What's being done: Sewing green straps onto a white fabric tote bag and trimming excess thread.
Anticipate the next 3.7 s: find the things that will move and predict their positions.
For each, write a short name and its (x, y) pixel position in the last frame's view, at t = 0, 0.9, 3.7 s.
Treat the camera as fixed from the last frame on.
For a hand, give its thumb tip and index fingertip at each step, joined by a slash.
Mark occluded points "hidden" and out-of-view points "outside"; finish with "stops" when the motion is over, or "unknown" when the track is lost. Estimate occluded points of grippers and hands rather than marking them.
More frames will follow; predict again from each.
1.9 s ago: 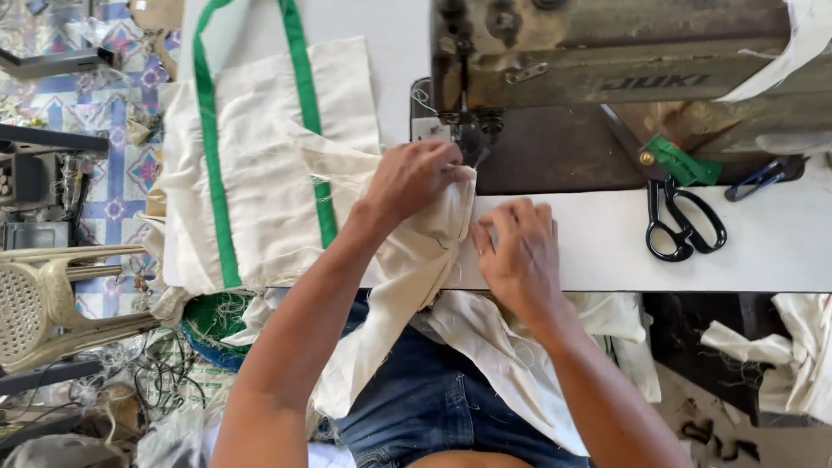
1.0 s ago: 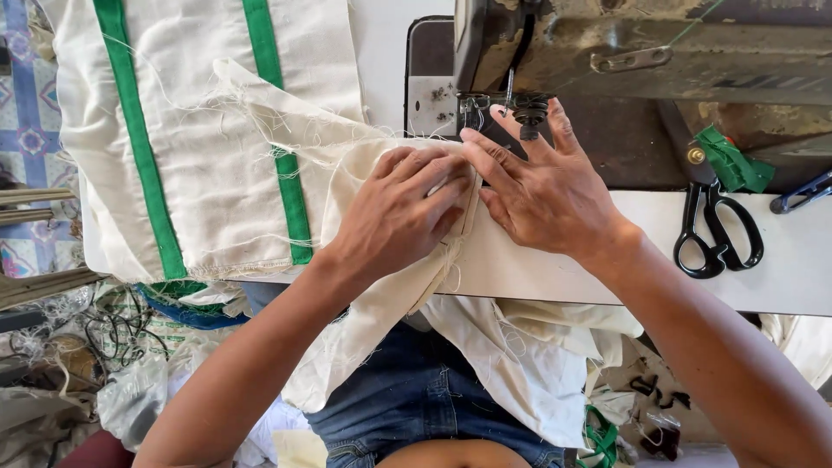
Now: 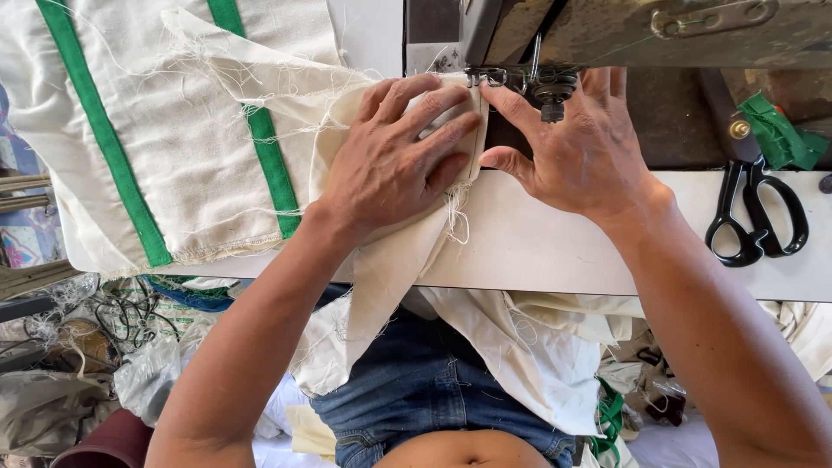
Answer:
right hand: (482, 160)/(485, 82) (485, 160)/(510, 74) (709, 212)/(775, 188)

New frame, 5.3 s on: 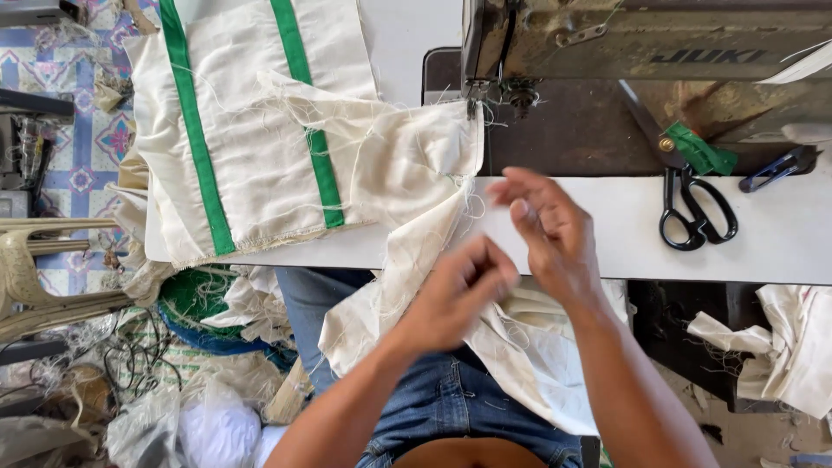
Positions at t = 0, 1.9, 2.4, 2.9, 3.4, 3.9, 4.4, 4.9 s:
cream fabric piece with frayed edges: (410, 175) (430, 160) (420, 168) (428, 165) (429, 161) (435, 161) stops
left hand: (507, 268)/(506, 272) (458, 149)/(456, 169) (471, 113)/(473, 114) (469, 108)/(474, 113) (477, 102)/(475, 108) (482, 102)/(476, 104) (514, 211)/(515, 180) (465, 141)/(469, 144)
right hand: (516, 198)/(507, 177) (554, 265)/(536, 241) (547, 85)/(577, 118) (551, 88)/(584, 123) (525, 101)/(553, 127) (486, 103)/(491, 99) (514, 183)/(523, 197) (529, 125)/(529, 136)

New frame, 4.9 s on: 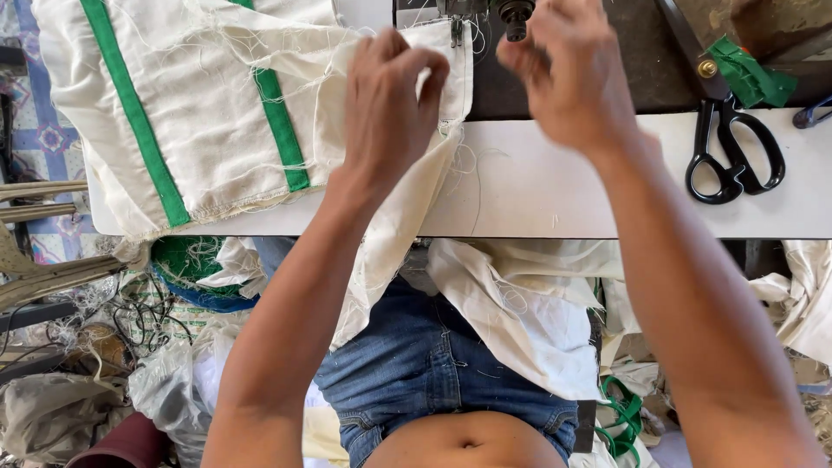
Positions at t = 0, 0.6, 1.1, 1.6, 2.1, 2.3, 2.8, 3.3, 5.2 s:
cream fabric piece with frayed edges: (403, 110) (404, 104) (409, 103) (408, 100) (401, 102) (398, 100) (396, 100) (383, 110) (392, 100)
left hand: (438, 72)/(443, 76) (448, 28)/(449, 24) (448, 27)/(447, 24) (450, 26)/(449, 23) (453, 24)/(453, 22) (455, 27)/(453, 19) (467, 77)/(459, 65) (455, 92)/(458, 77) (457, 101)/(457, 73)
right hand: (518, 46)/(518, 62) (522, 13)/(544, 31) (517, 15)/(533, 25) (516, 17)/(521, 21) (460, 20)/(467, 21) (473, 23)/(477, 20) (522, 21)/(529, 34) (502, 39)/(465, 41) (755, 113)/(796, 110)

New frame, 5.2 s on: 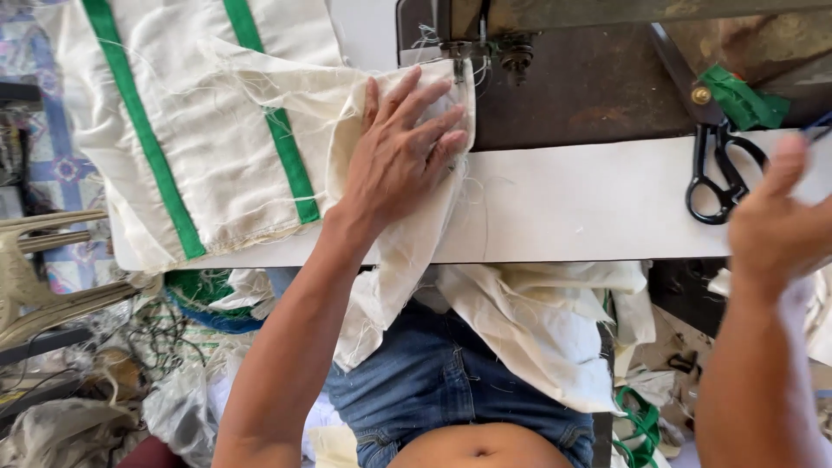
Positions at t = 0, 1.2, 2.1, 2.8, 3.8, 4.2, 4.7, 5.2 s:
cream fabric piece with frayed edges: (403, 143) (399, 138) (405, 135) (410, 135) (414, 122) (412, 124) (414, 152) (415, 142)
black tailor's scissors: (709, 121) (709, 121) (709, 121) (709, 121) (527, 268) (510, 241) (658, 243) (702, 139)
left hand: (464, 136)/(462, 107) (403, 173)/(416, 160) (438, 185)/(435, 165) (475, 144)/(482, 144) (441, 137)/(445, 144) (441, 132)/(444, 145) (491, 325)/(460, 314) (469, 161)/(470, 166)
right hand: (756, 139)/(795, 136) (428, 199)/(426, 162) (495, 143)/(495, 155) (644, 169)/(671, 140) (590, 340)/(528, 267) (530, 317)/(507, 241) (650, 311)/(671, 237) (671, 214)/(685, 166)

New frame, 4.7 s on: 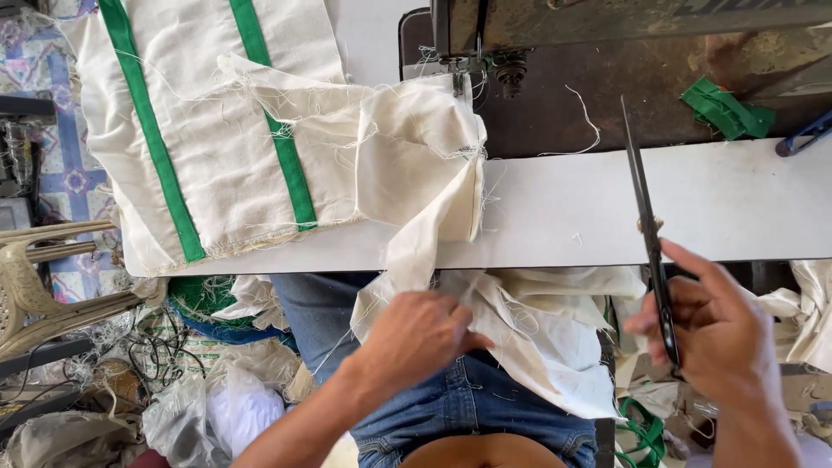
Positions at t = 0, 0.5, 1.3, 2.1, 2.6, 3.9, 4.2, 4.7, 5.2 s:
cream fabric piece with frayed edges: (416, 162) (416, 153) (416, 159) (414, 157) (412, 160) (405, 125) (386, 121) (386, 105) (397, 103)
black tailor's scissors: (653, 250) (691, 149) stops
left hand: (491, 330)/(460, 319) (469, 171)/(470, 176) (450, 142)/(447, 140) (462, 140)/(455, 149) (448, 171)/(456, 160) (404, 259)/(398, 244) (306, 125)/(307, 122) (449, 176)/(443, 153) (427, 129)/(431, 127)
right hand: (647, 316)/(665, 244) (664, 221)/(676, 175) (488, 150)/(482, 141) (469, 144)/(474, 150) (476, 183)/(471, 157) (453, 219)/(454, 180) (466, 222)/(472, 187) (464, 156)/(463, 146) (459, 157)/(469, 157)

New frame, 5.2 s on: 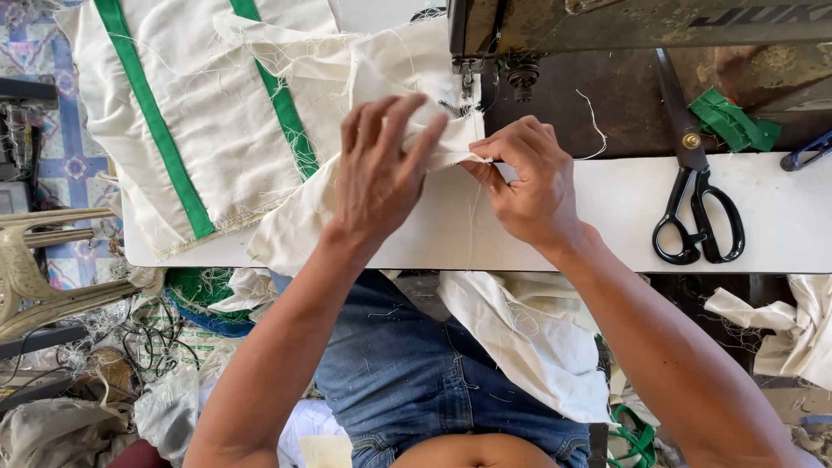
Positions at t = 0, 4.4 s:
left hand: (432, 131)/(435, 129) (453, 153)/(469, 124)
right hand: (463, 160)/(472, 161) (783, 161)/(793, 227)

